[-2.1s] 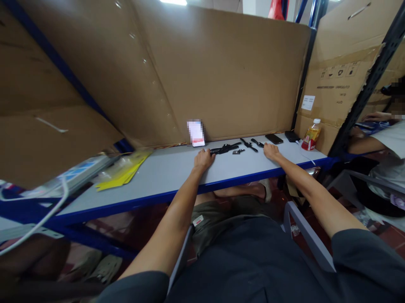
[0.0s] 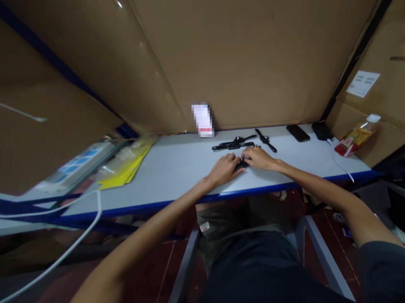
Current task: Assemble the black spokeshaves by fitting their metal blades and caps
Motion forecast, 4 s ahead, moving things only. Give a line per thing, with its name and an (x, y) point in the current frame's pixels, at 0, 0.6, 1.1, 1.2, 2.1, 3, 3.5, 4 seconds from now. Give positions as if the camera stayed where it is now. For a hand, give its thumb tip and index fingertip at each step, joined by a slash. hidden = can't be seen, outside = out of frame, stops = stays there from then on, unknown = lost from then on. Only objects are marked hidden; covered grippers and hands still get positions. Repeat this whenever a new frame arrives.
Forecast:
black spokeshave: (240, 164) (236, 159) stops
left hand: (243, 169)/(240, 163) (239, 164)/(236, 160) (237, 166)/(238, 154) stops
right hand: (245, 160)/(242, 159) (239, 156)/(240, 160) (238, 155)/(234, 155) (238, 155)/(233, 155) (242, 157)/(237, 159) (242, 157)/(235, 159) (241, 159)/(235, 161) (240, 158)/(236, 162)

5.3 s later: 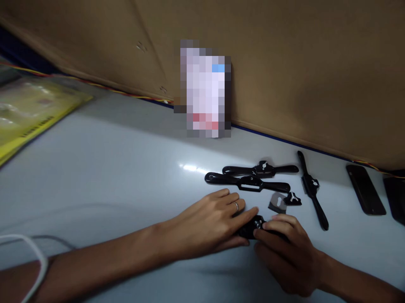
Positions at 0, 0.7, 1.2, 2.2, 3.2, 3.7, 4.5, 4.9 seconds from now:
black spokeshave cap: (256, 224) (258, 224) (256, 226) (259, 222) (274, 204) stops
slotted metal blade: hidden hidden hidden (249, 226) (250, 225) (251, 225) (267, 198) (268, 198)
left hand: (250, 239)/(257, 212) (250, 239)/(257, 212) (249, 241)/(260, 212) (250, 241)/(238, 225) (255, 239)/(237, 225) (254, 238)/(237, 225) (245, 226)/(238, 217) (238, 214)/(229, 216)
right hand: (272, 253)/(258, 251) (268, 231)/(251, 229) (271, 235)/(253, 232) (269, 223)/(256, 221) (268, 233)/(255, 225) (261, 236)/(253, 221) (279, 204)/(271, 202) (310, 198)/(293, 207)

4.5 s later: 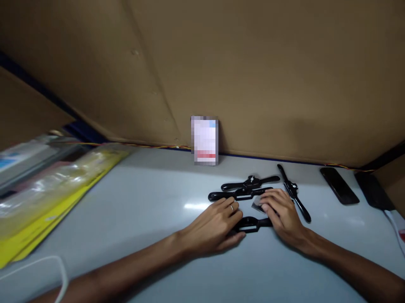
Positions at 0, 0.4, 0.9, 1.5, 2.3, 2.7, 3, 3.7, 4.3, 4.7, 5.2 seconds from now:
black spokeshave: (249, 225) (247, 227) (238, 204) (241, 207) (228, 188) (229, 186) (229, 184) (225, 184) (228, 186) (223, 183) (225, 182)
black spokeshave body: (243, 194) (243, 194) (242, 194) (236, 197) (226, 180) (226, 178) (226, 178) (222, 177) (219, 179) (217, 177) (216, 176)
black spokeshave: (252, 183) (252, 183) (252, 183) (256, 181) (272, 181) (273, 182) (276, 182) stops
black spokeshave cap: (252, 180) (252, 180) (252, 180) (257, 179) (273, 179) (274, 179) (278, 181) stops
left hand: (243, 229)/(237, 224) (236, 221)/(230, 225) (229, 201)/(225, 203) (235, 212)/(238, 211) (226, 194)/(233, 188) (227, 193)/(234, 187) (227, 192)/(232, 184) (213, 189)/(227, 177) (227, 191)/(221, 191) (218, 183)/(216, 189) (217, 182)/(221, 181)
right hand: (265, 204)/(260, 205) (283, 193)/(276, 205) (272, 200)/(268, 198) (277, 190)/(273, 190) (287, 191)/(284, 189) (282, 193)/(283, 193) (283, 192)/(285, 197) (282, 194)/(285, 199) (281, 193)/(285, 198) (281, 193)/(285, 198) (285, 191)/(289, 196)

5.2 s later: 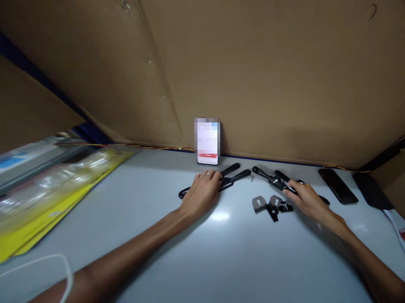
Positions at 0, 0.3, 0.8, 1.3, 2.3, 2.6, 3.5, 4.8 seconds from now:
black spokeshave body: (217, 177) (226, 177) (225, 174) stops
black spokeshave: (277, 182) (269, 212) (248, 236) stops
black spokeshave cap: (277, 180) (270, 211) (248, 233) stops
left hand: (218, 182)/(222, 182) (222, 183)/(231, 179) (223, 186)/(236, 179) (227, 184)/(233, 177) (223, 186)/(229, 172) (223, 185)/(231, 174) (224, 184)/(230, 172) (242, 234)/(237, 234)
right hand: (284, 190)/(288, 196) (280, 219)/(291, 223) (267, 239)/(271, 240) (268, 248)/(271, 246) (261, 247)/(264, 253) (262, 247)/(265, 255) (261, 247)/(264, 250) (268, 186)/(266, 188)

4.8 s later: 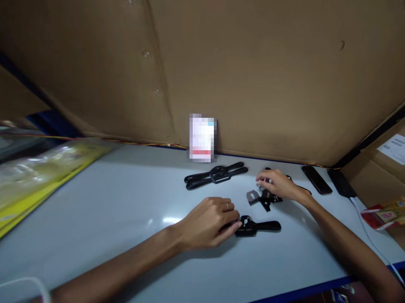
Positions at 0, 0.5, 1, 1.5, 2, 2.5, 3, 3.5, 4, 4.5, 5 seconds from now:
slotted metal blade: (253, 197) (253, 197) (258, 186) stops
left hand: (240, 221)/(234, 224) (242, 235)/(233, 226) (244, 231)/(232, 225) (245, 233)/(233, 235) (247, 236)/(234, 237) (247, 243)/(234, 237) (247, 245)/(234, 239) (250, 238)/(233, 238) stops
right hand: (260, 181)/(258, 183) (256, 205)/(265, 184) (260, 192)/(261, 186) (245, 223)/(252, 230) (247, 226)/(250, 231) (261, 227)/(256, 234) (267, 227)/(254, 232) (260, 229)/(259, 240) (259, 231)/(259, 241) (258, 232)/(252, 240) (252, 229)/(247, 222)

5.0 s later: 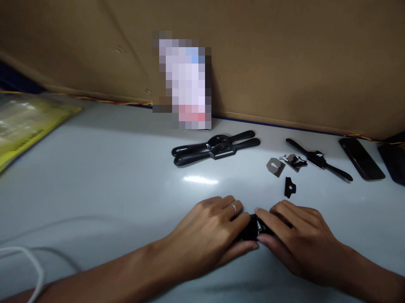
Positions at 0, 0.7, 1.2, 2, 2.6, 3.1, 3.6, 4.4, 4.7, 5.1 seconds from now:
black spokeshave: (254, 227) (256, 230) (258, 230) (229, 165) (225, 163) (224, 159) stops
black spokeshave: (317, 159) (317, 159) (317, 159) (317, 159) (317, 159) (317, 159) (317, 159) (317, 159) (298, 179) (269, 221)
black spokeshave cap: (257, 225) (261, 224) (281, 188) (293, 174) (292, 175) (292, 175) (285, 171) stops
slotted metal blade: hidden hidden (271, 198) (278, 187) stops
left hand: (258, 240)/(239, 229) (258, 242)/(239, 230) (258, 242)/(239, 230) (231, 174)/(208, 178) (224, 169)/(208, 167) (222, 166)/(206, 162) (235, 181)/(219, 181) (233, 187)/(224, 193) (230, 192)/(235, 193) (246, 224)/(245, 217)
right hand: (264, 230)/(256, 215) (262, 226)/(262, 225) (281, 192)/(286, 200) (293, 177)/(296, 183) (290, 178)/(293, 183) (291, 178)/(293, 182) (335, 152)/(331, 152) (328, 169)/(332, 170) (320, 189)/(320, 190) (299, 224)/(290, 227)

